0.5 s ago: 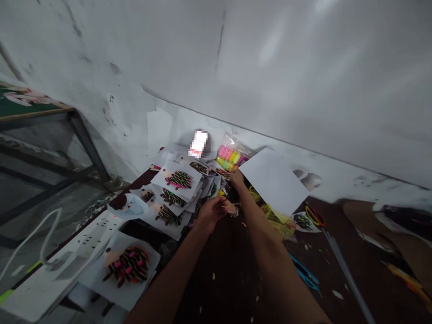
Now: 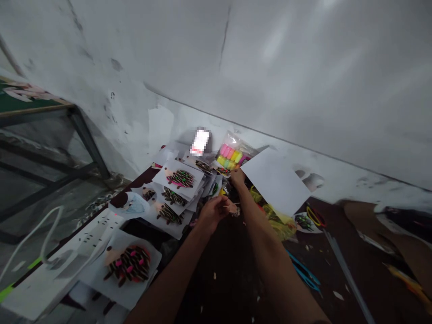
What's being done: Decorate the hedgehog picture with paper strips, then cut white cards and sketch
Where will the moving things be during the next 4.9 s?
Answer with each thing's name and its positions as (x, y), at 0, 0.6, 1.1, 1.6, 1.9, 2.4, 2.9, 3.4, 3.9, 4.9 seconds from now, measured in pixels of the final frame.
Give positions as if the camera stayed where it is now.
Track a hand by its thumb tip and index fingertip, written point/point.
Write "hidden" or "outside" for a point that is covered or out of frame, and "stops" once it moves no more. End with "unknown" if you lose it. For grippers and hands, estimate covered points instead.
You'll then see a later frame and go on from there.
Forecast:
hedgehog card decorated with dark and yellow strips: (221, 170) (206, 168) (205, 167) (206, 169) (207, 170) stops
left hand: (224, 196)/(225, 199) (224, 197)/(224, 199) (224, 197)/(222, 198) (221, 196)/(223, 198) (222, 198)/(220, 200) (225, 196)/(223, 201) (227, 205)/(230, 207) (230, 218)/(235, 219) (222, 253)/(223, 251) (224, 216)/(226, 214)
right hand: (227, 169)/(230, 169) (226, 174)/(222, 174) (214, 167)/(209, 165) (186, 168)/(187, 163) (197, 165)/(194, 160) (221, 186)/(216, 182) (228, 217)/(222, 218) (260, 214)/(256, 212) (257, 232)/(255, 231) (214, 275)/(212, 276)

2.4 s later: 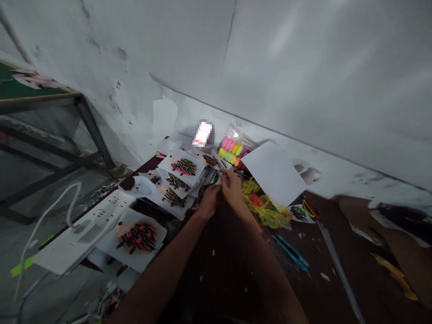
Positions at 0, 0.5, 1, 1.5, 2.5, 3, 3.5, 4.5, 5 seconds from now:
left hand: (225, 184)/(223, 189) (227, 193)/(230, 194) (229, 205)/(234, 206) (221, 235)/(222, 233) (224, 203)/(226, 202) (222, 198)/(222, 201) (225, 208)/(226, 206) unknown
right hand: (222, 174)/(217, 171) (227, 204)/(222, 205) (258, 202)/(254, 201) (254, 219)/(252, 218) (213, 252)/(211, 253) (215, 246)/(212, 249) (176, 202)/(170, 200) (183, 196)/(178, 183) (189, 196)/(185, 183)

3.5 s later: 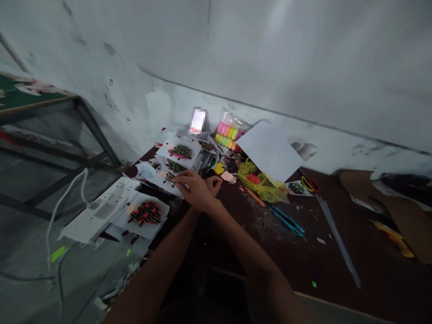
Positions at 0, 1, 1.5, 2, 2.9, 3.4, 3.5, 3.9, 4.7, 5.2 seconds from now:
hedgehog card with blue sketched spines: hidden (165, 171) (165, 172) (162, 173) (161, 174) (161, 174) (161, 174) (160, 175) (159, 177) (155, 183)
right hand: (176, 182)/(170, 180) (182, 177)/(177, 166) (187, 176)/(182, 165) (187, 177)/(179, 167) (182, 179)/(176, 168) (181, 179)/(174, 168) (182, 179)/(174, 168) (181, 179)/(173, 169) (181, 181)/(173, 173) (180, 182)/(173, 176)

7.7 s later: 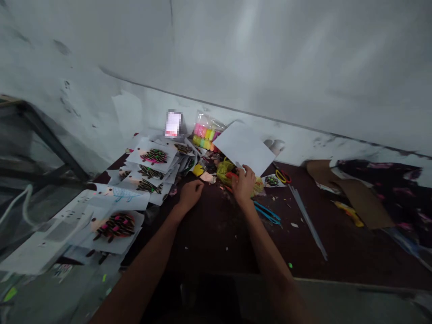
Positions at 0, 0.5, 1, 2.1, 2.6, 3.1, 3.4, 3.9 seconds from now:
white paper sheet: (244, 148) (247, 147) (212, 172) (206, 208) (215, 200) (210, 213) (214, 202) (216, 200)
left hand: (201, 185)/(205, 188) (200, 186)/(204, 187) (179, 167)/(190, 168) (195, 190)/(196, 192) (195, 206)/(194, 202) (187, 204)/(191, 205) (190, 209)/(189, 207) (193, 200)/(187, 205)
right hand: (235, 176)/(235, 169) (241, 162)/(239, 159) (224, 190)/(220, 188) (231, 219)/(224, 213) (235, 222)/(229, 221) (234, 213)/(225, 207) (231, 222)/(227, 222) (236, 208)/(240, 217)

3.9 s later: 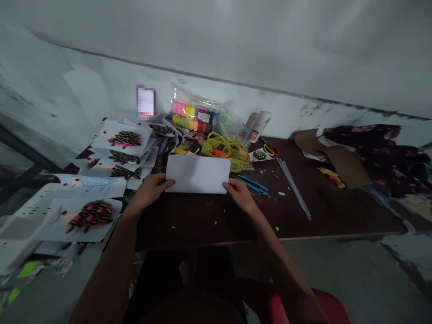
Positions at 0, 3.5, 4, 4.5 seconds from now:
white paper sheet: (198, 175) (193, 165) (220, 147) (241, 91)
left hand: (176, 180)/(171, 186) (167, 161)/(178, 164) unknown
right hand: (222, 182)/(228, 191) (184, 198)/(181, 192) (233, 159)/(225, 139) (232, 121)/(227, 104)

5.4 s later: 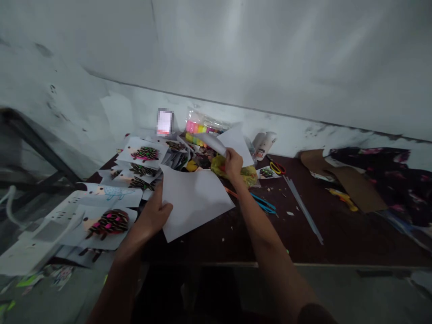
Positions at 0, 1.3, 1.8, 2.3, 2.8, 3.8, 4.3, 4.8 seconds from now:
white paper sheet: (226, 144) (206, 151) (203, 137) stops
white paper sheet: (194, 200) (203, 204) (209, 205) (209, 205) (203, 205) (210, 204) (212, 203) (208, 189)
left hand: (169, 202)/(166, 175) (198, 199)/(199, 191) (200, 207)/(209, 198) (205, 207)/(207, 200) (208, 205)/(208, 197) (208, 207)/(208, 196) (205, 199)/(204, 188) (198, 174)/(195, 173)
right hand: (227, 151)/(224, 148) (213, 177)/(211, 174) (220, 159)/(219, 156) (227, 187)/(229, 188) (212, 201)/(214, 194) (229, 196)/(228, 195) (227, 194)/(226, 194) (228, 174)/(228, 176)

